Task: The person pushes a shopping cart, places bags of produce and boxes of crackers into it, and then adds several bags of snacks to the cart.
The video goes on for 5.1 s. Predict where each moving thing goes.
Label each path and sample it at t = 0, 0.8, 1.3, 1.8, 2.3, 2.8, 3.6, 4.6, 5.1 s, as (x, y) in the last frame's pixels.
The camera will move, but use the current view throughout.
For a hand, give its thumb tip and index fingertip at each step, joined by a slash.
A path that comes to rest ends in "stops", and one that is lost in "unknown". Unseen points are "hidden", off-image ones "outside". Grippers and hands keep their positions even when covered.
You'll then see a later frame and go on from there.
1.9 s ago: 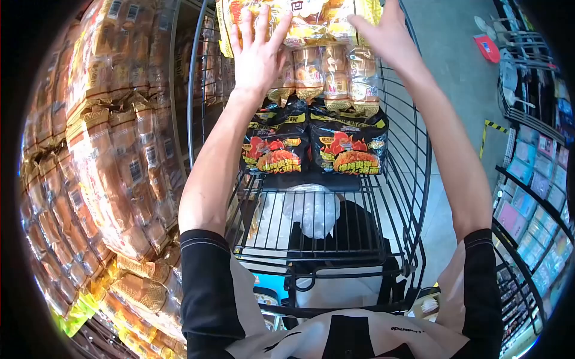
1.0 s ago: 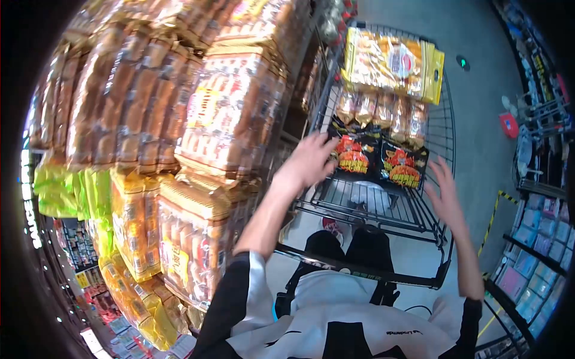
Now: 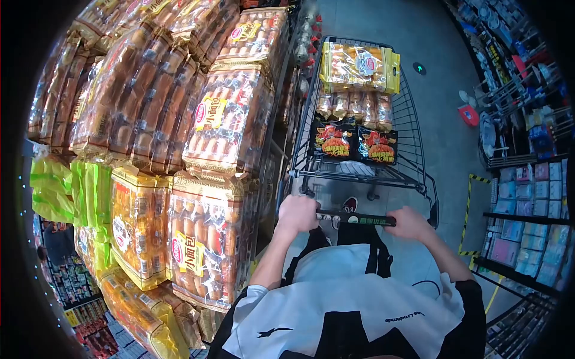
black wire shopping cart: (359, 130) (366, 90) (373, 75) (374, 51) (371, 37) (370, 32) (366, 21) (369, 28) (369, 28)
left hand: (312, 220)/(313, 213) (318, 151)/(315, 147) (335, 114)/(330, 111) (349, 76)/(344, 74) (353, 51)/(350, 50) (355, 35)/(353, 35) (355, 20)/(352, 19) (297, 66)/(297, 74) (292, 69)/(292, 70)
right hand: (387, 229)/(389, 224) (394, 166)/(395, 164) (403, 129)/(404, 129) (407, 90)/(410, 90) (405, 64)/(407, 63) (403, 47)/(406, 46) (398, 25)/(402, 27) (296, 37)/(302, 40) (288, 46)/(287, 50)

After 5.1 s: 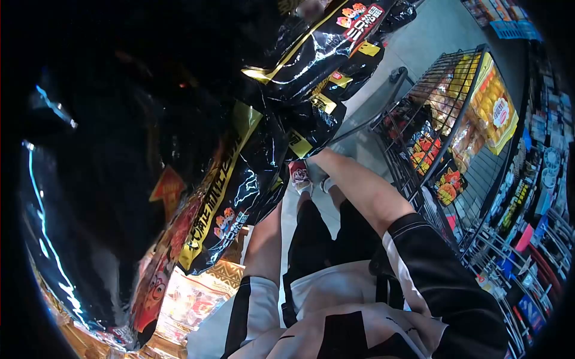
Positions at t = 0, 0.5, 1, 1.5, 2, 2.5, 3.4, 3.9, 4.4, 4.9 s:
green and clear snack bag with white bowl: hidden (303, 170) (378, 140) (469, 116) (535, 153) (460, 166) (458, 159) stops
left hand: (270, 160)/(273, 153) (304, 181)/(312, 172) (355, 165)/(368, 156) (423, 129)/(438, 123) (501, 165)/(503, 137) (440, 165)/(439, 145) (453, 191)/(447, 175) (322, 188)/(326, 180) (307, 134)/(298, 134) (286, 131)/(288, 127)
right hand: (280, 136)/(277, 130) (309, 158)/(309, 152) (369, 160)/(372, 125) (460, 135)/(468, 97) (513, 194)/(522, 176) (447, 191)/(442, 187) (442, 187)/(431, 172) (475, 212)/(459, 209) (332, 115)/(343, 111) (308, 112)/(303, 101)

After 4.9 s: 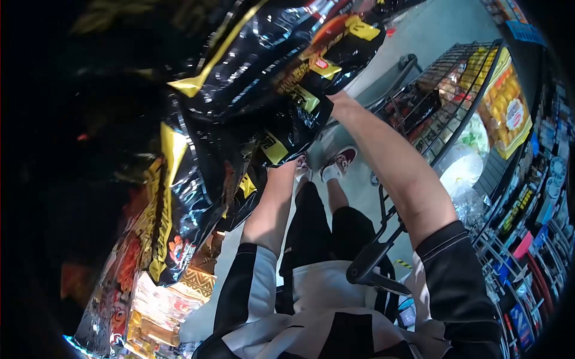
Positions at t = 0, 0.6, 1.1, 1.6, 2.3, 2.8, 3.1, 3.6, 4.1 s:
green and clear snack bag with white bowl: hidden hidden (330, 124) (398, 115) (545, 162) (474, 183) (464, 173) (467, 176) (472, 161)
left hand: (278, 120)/(281, 114) (275, 112)/(281, 107) (297, 145)/(305, 139) (387, 147)/(377, 119) (533, 212)/(534, 195) (468, 205)/(463, 188) (458, 206)/(453, 184) (455, 225)/(474, 203) (481, 271)/(483, 240)
right hand: (302, 99)/(297, 87) (297, 109)/(292, 93) (300, 143)/(313, 106) (384, 144)/(383, 96) (536, 236)/(556, 223) (464, 220)/(470, 210) (456, 201)/(459, 193) (454, 198)/(456, 192) (476, 226)/(466, 232)

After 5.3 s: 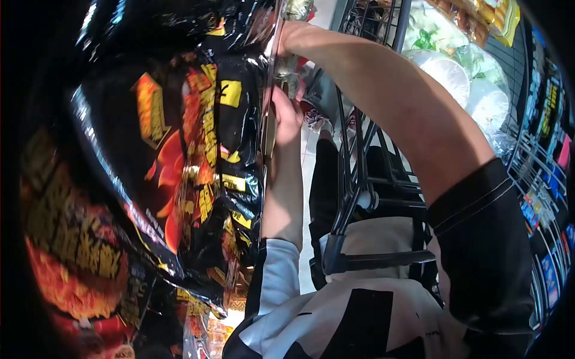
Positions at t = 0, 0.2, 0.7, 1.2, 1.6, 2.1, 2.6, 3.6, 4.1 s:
green and clear snack bag with white bowl: (287, 65) (287, 69) (286, 78) (309, 77) (310, 91) (314, 102) (311, 137) (310, 307) outside
left hand: (270, 80)/(274, 72) (270, 69)/(276, 63) (271, 78)/(273, 69) (296, 109)/(300, 99) (311, 123)/(319, 112) (319, 158)/(328, 143) (319, 173)/(328, 153) (355, 289)/(342, 276) (385, 314)/(377, 296)
right hand: (275, 47)/(275, 44) (276, 51)/(275, 50) (278, 66)/(276, 59) (286, 88)/(280, 76) (301, 115)/(293, 103) (305, 146)/(280, 125) (301, 202)/(281, 182) (338, 325)/(324, 325) (425, 349)/outside

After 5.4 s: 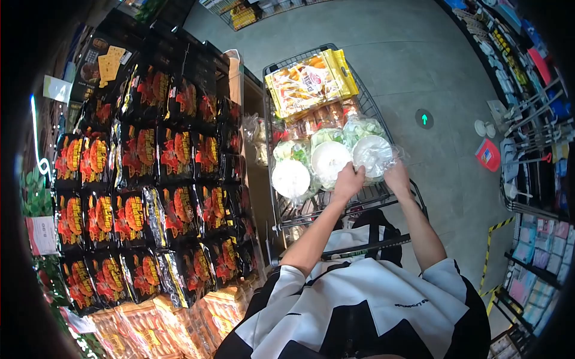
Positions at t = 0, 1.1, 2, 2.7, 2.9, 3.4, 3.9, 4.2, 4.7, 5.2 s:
black wire shopping cart: (334, 151) (323, 145) (314, 128) (305, 109) (302, 98) (292, 81) (294, 68) (298, 59) (299, 45) (299, 37)
green and clear snack bag with white bowl: (370, 148) (342, 59) stops
left hand: (363, 167)/(356, 170) (295, 259)/(303, 247) (294, 240)/(290, 233) (272, 204)/(271, 201) (273, 192)/(269, 186) (265, 157)/(265, 154) (270, 133)/(271, 131) (277, 116)/(275, 115) (284, 91)/(279, 90) (276, 72)/(273, 71)
right hand: (386, 163)/(388, 150) (390, 233)/(393, 227) (387, 215)/(390, 210) (366, 180)/(370, 178) (361, 168)/(366, 164) (351, 130)/(356, 128) (352, 100)/(357, 99) (356, 84)/(359, 84) (348, 55)/(353, 57) (338, 45)/(343, 46)

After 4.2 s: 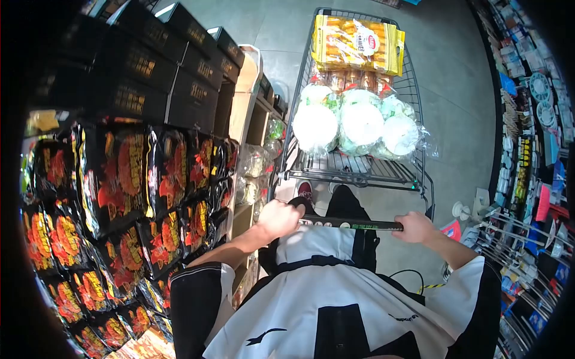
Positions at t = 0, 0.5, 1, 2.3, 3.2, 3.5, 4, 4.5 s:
black wire shopping cart: (358, 112) (374, 79) (379, 55) (356, 15) (366, 15) (375, 16) (384, 25) (388, 27)
left hand: (295, 220)/(294, 214) (318, 184)/(313, 173) (321, 133)/(317, 125) (288, 40)/(291, 38) (291, 24)/(290, 26) (294, 17)/(293, 19) (299, 12)/(299, 14) (303, 9)/(306, 12)
right hand: (396, 233)/(399, 228) (417, 190)/(420, 187) (419, 155)/(421, 153) (357, 80)/(363, 84) (344, 65)/(349, 73) (339, 52)/(353, 57) (328, 49)/(332, 58) (328, 45)/(331, 54)

